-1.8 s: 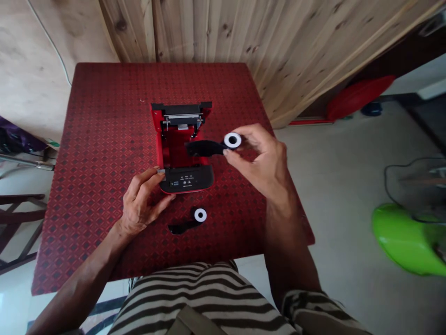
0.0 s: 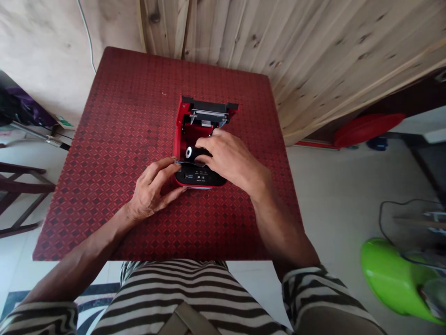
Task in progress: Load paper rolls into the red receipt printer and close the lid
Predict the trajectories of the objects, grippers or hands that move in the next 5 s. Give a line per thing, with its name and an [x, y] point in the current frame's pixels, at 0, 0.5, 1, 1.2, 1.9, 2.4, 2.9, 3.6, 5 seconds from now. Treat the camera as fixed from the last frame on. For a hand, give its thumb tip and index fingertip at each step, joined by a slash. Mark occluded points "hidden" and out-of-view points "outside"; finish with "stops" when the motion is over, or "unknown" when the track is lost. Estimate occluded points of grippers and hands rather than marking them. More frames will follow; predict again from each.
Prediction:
red and black receipt printer lid: [208, 112] [208, 112] [208, 112] [208, 112] [205, 140] [204, 141] [206, 111] stops
left hand: [183, 187]/[181, 165] [183, 188]/[182, 164] [182, 186]/[174, 155] [187, 144]/[178, 104] [193, 188]/[203, 153] [196, 196]/[205, 153] [181, 185]/[182, 163] stops
right hand: [196, 156]/[196, 154] [196, 152]/[195, 154] [201, 166]/[192, 169] [208, 172]/[195, 172] [208, 177]/[200, 176] [209, 177]/[203, 172] [225, 187]/[219, 168] [200, 186]/[218, 161] [197, 147]/[193, 149]

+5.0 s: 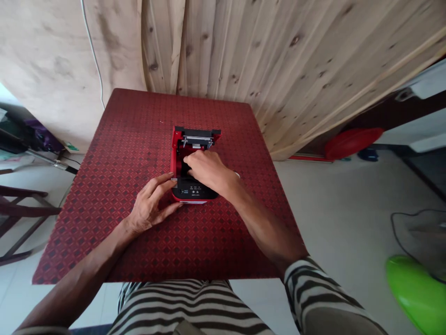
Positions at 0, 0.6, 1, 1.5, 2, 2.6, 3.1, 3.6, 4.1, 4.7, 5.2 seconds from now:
red and black receipt printer lid: [197, 138] [197, 138] [197, 138] [197, 138] [197, 138] [197, 138] [197, 138] [197, 138] [199, 153] [197, 160] [197, 136]
black paper roll with white core: [235, 177] [235, 177] [235, 177] [233, 176] [264, 203] [192, 169] stops
black paper roll with white core: [189, 168] [223, 203] [204, 225] stops
left hand: [180, 203]/[177, 182] [180, 202]/[177, 181] [179, 202]/[178, 180] [180, 201]/[177, 179] [180, 202]/[178, 179] [179, 203]/[177, 181] [179, 203]/[178, 180] [178, 182]/[172, 152] [189, 165]/[194, 156] [191, 209]/[197, 170] [182, 202]/[177, 174]
right hand: [193, 166]/[189, 168] [213, 211]/[208, 196] [203, 234]/[198, 220] [228, 182]/[231, 169] [251, 219]/[243, 193] [196, 169]/[191, 170] [195, 169]/[189, 169] [198, 180]/[192, 186] [204, 189]/[191, 189] [208, 189]/[202, 185] [216, 175]/[209, 175]

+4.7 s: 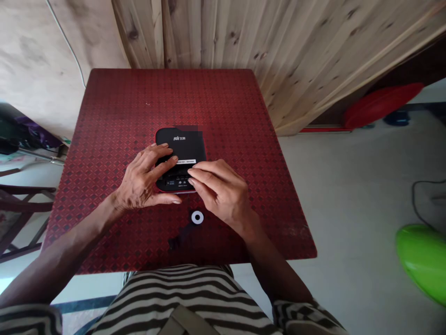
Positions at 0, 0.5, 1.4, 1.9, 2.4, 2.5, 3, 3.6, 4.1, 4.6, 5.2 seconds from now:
red and black receipt printer lid: [180, 147] [179, 119] stops
black paper roll with white core: [177, 157] [177, 157] [177, 157] [177, 157] [176, 155] [179, 155] [178, 154] [227, 164] stops
black paper roll with white core: [197, 218] [197, 218] [197, 218] [197, 218] [197, 218] [197, 218] [197, 218] [197, 218] [197, 218] [197, 184] [179, 157]
left hand: [178, 202]/[180, 159] [170, 194]/[159, 166] [170, 191]/[162, 171] [172, 191]/[161, 175] [169, 192]/[161, 171] [169, 193]/[161, 172] stops
right hand: [192, 180]/[185, 176] [207, 162]/[200, 162] [205, 163]/[196, 164] [203, 164]/[195, 165] [181, 151]/[177, 159] [178, 154]/[175, 160] [182, 159]/[176, 154] [223, 172]/[223, 161] [205, 223]/[204, 210] [196, 189]/[186, 178] [183, 153]/[176, 157]

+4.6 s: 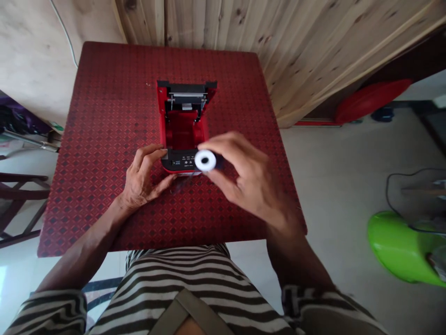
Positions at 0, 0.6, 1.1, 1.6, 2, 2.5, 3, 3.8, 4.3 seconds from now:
red and black receipt printer lid: [186, 96] [186, 96] [186, 96] [190, 112] [188, 124] [187, 127] [186, 94] stops
black paper roll with white core: [206, 161] [183, 139] [188, 135] stops
left hand: [175, 176]/[168, 152] [176, 176]/[168, 151] [170, 172]/[162, 141] [171, 109]/[178, 98] [174, 157]/[180, 139] [180, 186]/[179, 146] [174, 176]/[170, 151] [171, 175]/[168, 153] [174, 175]/[167, 153]
right hand: [204, 167]/[195, 155] [187, 135]/[180, 140] [188, 150]/[184, 156] [195, 157]/[184, 162] [198, 163]/[187, 164] [196, 160]/[184, 161] [209, 170]/[215, 146] [196, 173]/[215, 145] [208, 168]/[218, 143]

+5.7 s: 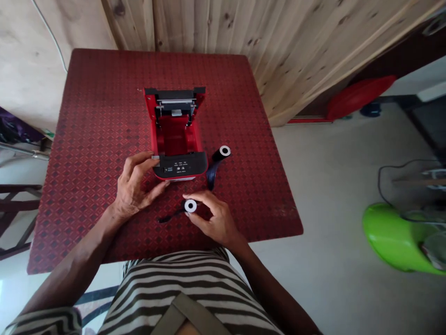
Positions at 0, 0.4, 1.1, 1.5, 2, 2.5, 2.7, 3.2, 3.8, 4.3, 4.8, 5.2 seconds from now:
red and black receipt printer lid: [175, 101] [175, 101] [175, 101] [175, 101] [175, 101] [175, 101] [175, 101] [177, 126] [177, 131] [174, 101] stops
black paper roll with white core: [222, 153] [222, 153] [221, 148] [174, 142] stops
left hand: [167, 182]/[158, 159] [167, 180]/[158, 159] [167, 182]/[159, 160] [167, 183]/[159, 161] [167, 184]/[159, 160] [165, 185]/[157, 158] [159, 159]/[148, 121] [162, 149]/[173, 135] [175, 184]/[176, 146] [168, 181]/[160, 158] [168, 181]/[158, 160] [168, 181]/[157, 162]
right hand: [188, 210]/[183, 198] [238, 176]/[236, 171] [215, 155]/[203, 139] [179, 141]/[170, 144] [178, 143]/[165, 143] [182, 158]/[170, 157] [179, 155]/[175, 161] [184, 162]/[170, 166] [185, 165]/[174, 162] [205, 147]/[197, 149] [204, 150]/[195, 155] [204, 149]/[194, 154]

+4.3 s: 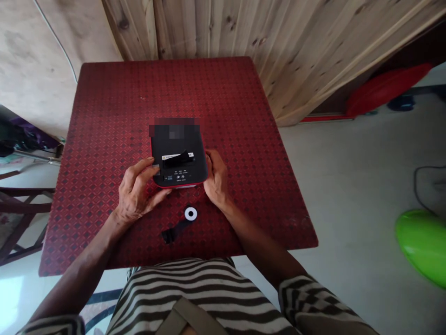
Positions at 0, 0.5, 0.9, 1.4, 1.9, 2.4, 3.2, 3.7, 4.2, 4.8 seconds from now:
black paper roll with white core: [175, 152] [175, 152] [175, 152] [175, 152] [176, 152] [224, 136] [223, 160] stops
black paper roll with white core: [190, 214] [190, 214] [190, 214] [190, 214] [190, 214] [190, 214] [190, 214] [185, 161] [179, 151] [175, 156]
right hand: [207, 154]/[199, 156] [205, 157]/[197, 162] [205, 157]/[196, 161] [202, 146]/[195, 145] [176, 152]/[172, 152] [213, 150]/[218, 135] [196, 219]/[191, 206] [189, 172]/[177, 162] [180, 154]/[176, 155] [177, 166]/[172, 168]

